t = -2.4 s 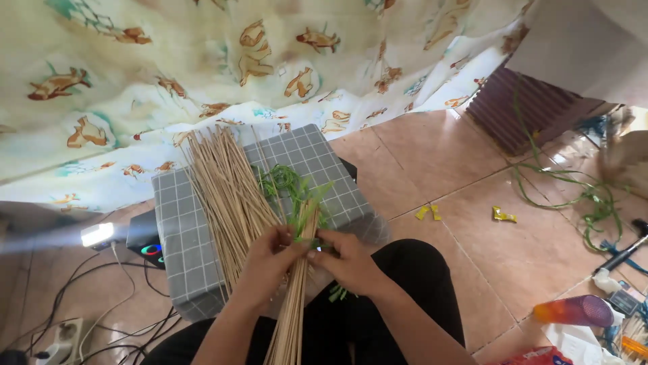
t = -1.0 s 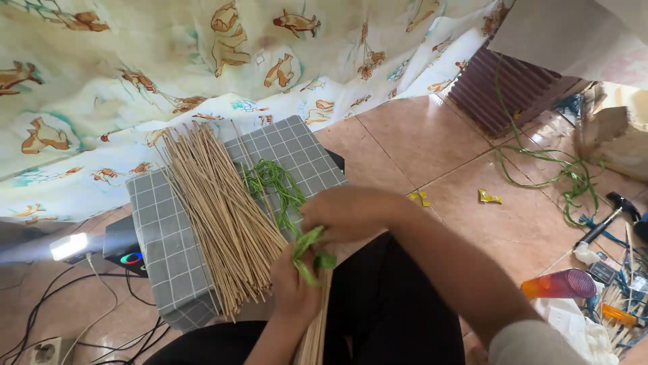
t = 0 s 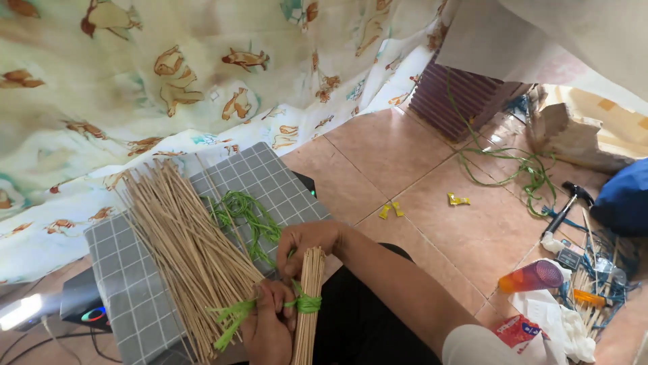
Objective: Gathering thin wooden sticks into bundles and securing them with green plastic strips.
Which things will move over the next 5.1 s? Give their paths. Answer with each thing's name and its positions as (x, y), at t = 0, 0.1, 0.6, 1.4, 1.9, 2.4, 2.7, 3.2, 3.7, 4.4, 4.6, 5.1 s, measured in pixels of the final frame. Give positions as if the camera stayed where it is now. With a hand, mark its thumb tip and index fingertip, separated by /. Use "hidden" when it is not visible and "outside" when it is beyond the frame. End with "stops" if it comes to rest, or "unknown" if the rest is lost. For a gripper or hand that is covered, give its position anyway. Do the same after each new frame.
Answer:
bundle of thin wooden sticks: (306, 326) (306, 327) (286, 327) (296, 340) (301, 342) outside (288, 364) (289, 349) (284, 335) (277, 344) (279, 344) (281, 347)
green plastic strip: (306, 303) (306, 305) (287, 293) (301, 288) (309, 291) (301, 290) (286, 279) (261, 277) (281, 270) (275, 261) stops
left hand: (254, 285)/(278, 307) (251, 288)/(276, 307) (248, 287)/(262, 293) (288, 291)/(294, 282) (287, 289)/(296, 296) (291, 293)/(292, 273) (282, 288)/(286, 266) (274, 278)/(277, 260) (268, 279)/(265, 261) (275, 284)/(270, 274) (276, 281)/(270, 273) (271, 275)/(268, 265)
right hand: (292, 275)/(287, 278) (290, 281)/(286, 284) (308, 293)/(305, 297) (307, 277)/(299, 278) (289, 249)/(293, 252) (271, 260)/(275, 257) (280, 243)/(269, 229) (282, 283)/(275, 270) (293, 263)/(287, 257) (274, 270)/(271, 269) (275, 263)/(280, 268) (278, 256)/(279, 262)

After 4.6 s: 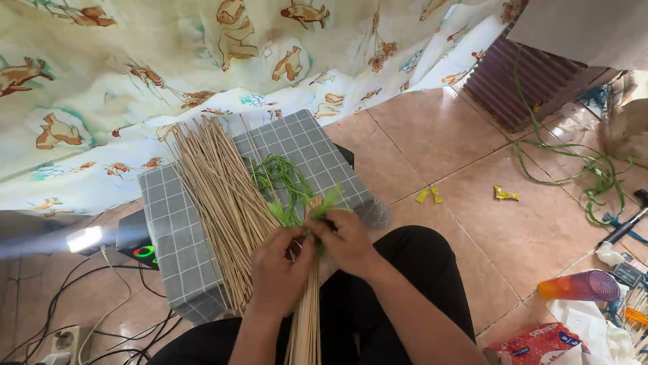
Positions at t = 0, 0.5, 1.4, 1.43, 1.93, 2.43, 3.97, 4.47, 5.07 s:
bundle of thin wooden sticks: (308, 302) (309, 305) (301, 302) (301, 302) (303, 301) (302, 300) (319, 147) (308, 161) (307, 159)
green plastic strip: (315, 223) (311, 226) (298, 229) (298, 229) (308, 243) (306, 240) (361, 246) (336, 249) (331, 240)
left hand: (311, 242)/(306, 234) (306, 237)/(305, 226) (296, 238)/(306, 245) (297, 238)/(307, 244) (292, 239)/(293, 237) (277, 232)/(274, 233) unknown
right hand: (311, 226)/(314, 232) (314, 220)/(314, 226) (307, 247)/(303, 230) (311, 243)/(304, 231) (327, 241)/(335, 252) (340, 243)/(346, 248) (344, 193)/(342, 172) (328, 211)/(329, 188) (325, 207)/(326, 184)

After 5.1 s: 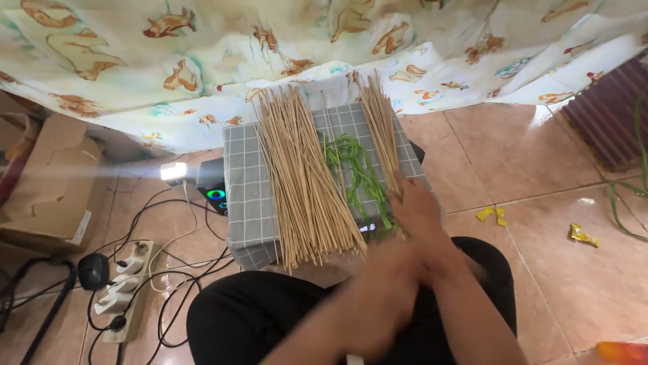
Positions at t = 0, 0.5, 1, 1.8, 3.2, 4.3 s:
green plastic strip: (390, 227) (389, 219) (387, 216) (387, 215) (385, 216) (396, 196)
left hand: (413, 291)/(440, 273) (290, 195)/(273, 200) (291, 185)/(280, 190) (286, 184)/(282, 184) (279, 181)/(271, 177) (286, 182)/(282, 178)
right hand: (391, 194)/(396, 173) (391, 192)/(401, 173) (387, 192)/(398, 172) (387, 192)/(400, 172) (386, 198)/(397, 177) (356, 218)/(366, 195)

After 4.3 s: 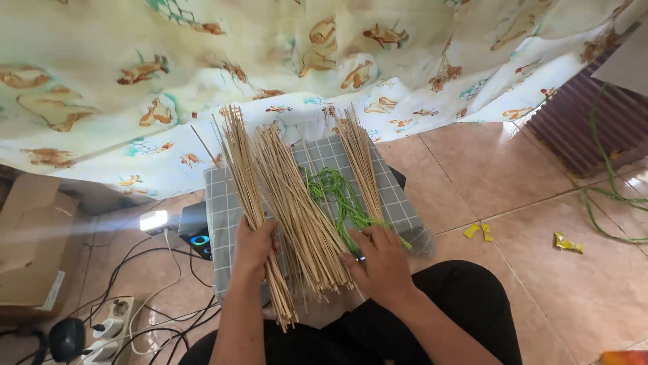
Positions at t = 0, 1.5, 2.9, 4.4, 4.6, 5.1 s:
bundle of thin wooden sticks: (254, 211) (248, 198) (242, 200) (232, 165) (231, 165) (238, 166)
loose thin wooden sticks: hidden hidden (321, 190) (321, 190) (321, 190) (327, 202)
left hand: (270, 223)/(266, 218) (273, 219)/(263, 217) (258, 217)/(253, 225) (272, 201)/(251, 198) (267, 203)/(254, 202) (275, 205)/(262, 211)
right hand: (343, 255)/(351, 229) (348, 261)/(344, 242) (350, 259)/(349, 240) (358, 256)/(359, 240) (362, 258)/(367, 249) (353, 268)/(355, 242)

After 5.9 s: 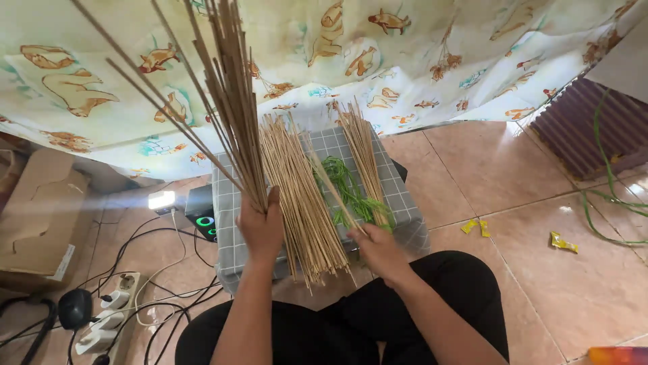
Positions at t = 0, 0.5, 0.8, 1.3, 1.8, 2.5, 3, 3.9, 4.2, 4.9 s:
bundle of thin wooden sticks: (243, 147) (222, 148) (242, 163) (210, 176) (221, 158) (232, 147) (217, 148) (263, 153) (283, 142) (362, 134)
left hand: (275, 191)/(263, 182) (268, 194)/(279, 198) (283, 204)/(300, 211) (282, 199)/(285, 202) (294, 208)/(293, 212) (296, 207)/(294, 202) (262, 184)/(261, 181) (319, 211)/(318, 224) (333, 214)/(330, 197) (209, 241)/(197, 253)
right hand: (355, 231)/(350, 237) (362, 240)/(360, 254) (333, 261)/(334, 271) (320, 248)/(317, 232) (312, 247)/(302, 246) (286, 281)/(287, 255) (312, 255)/(328, 211) (307, 275)/(313, 221) (317, 265)/(317, 238) (345, 236)/(342, 222)

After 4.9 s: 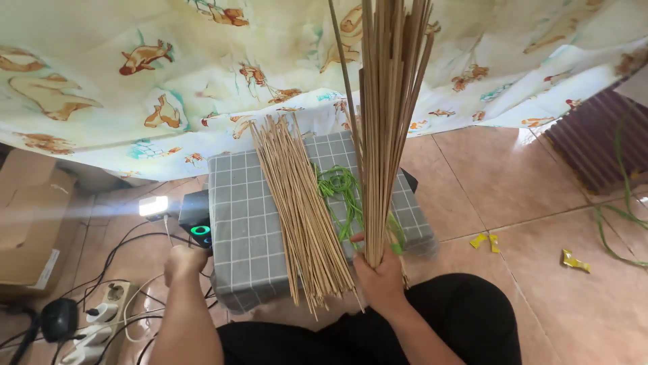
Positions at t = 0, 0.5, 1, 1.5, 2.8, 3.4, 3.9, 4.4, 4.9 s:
bundle of thin wooden sticks: (381, 147) (361, 151) (363, 150) (363, 151) (254, 141) (277, 138) (216, 142) (204, 144) (278, 154)
green plastic strip: hidden hidden hidden hidden (328, 179) (336, 183) (415, 162) (454, 194) (351, 224)
left hand: (208, 251)/(195, 263) (209, 249)/(205, 257) (203, 252)/(204, 260) (205, 249)/(200, 259) (285, 202)/(283, 199) (296, 194)/(298, 195) (272, 199)/(270, 193) (265, 205)/(266, 197) (307, 223)/(311, 215)
right hand: (358, 259)/(355, 242) (349, 262)/(343, 246) (348, 263)/(343, 247) (350, 262)/(344, 248) (329, 181)/(324, 177) (376, 166)/(367, 163) (523, 128)/(532, 112) (629, 199)/(626, 196) (396, 270)/(396, 224)

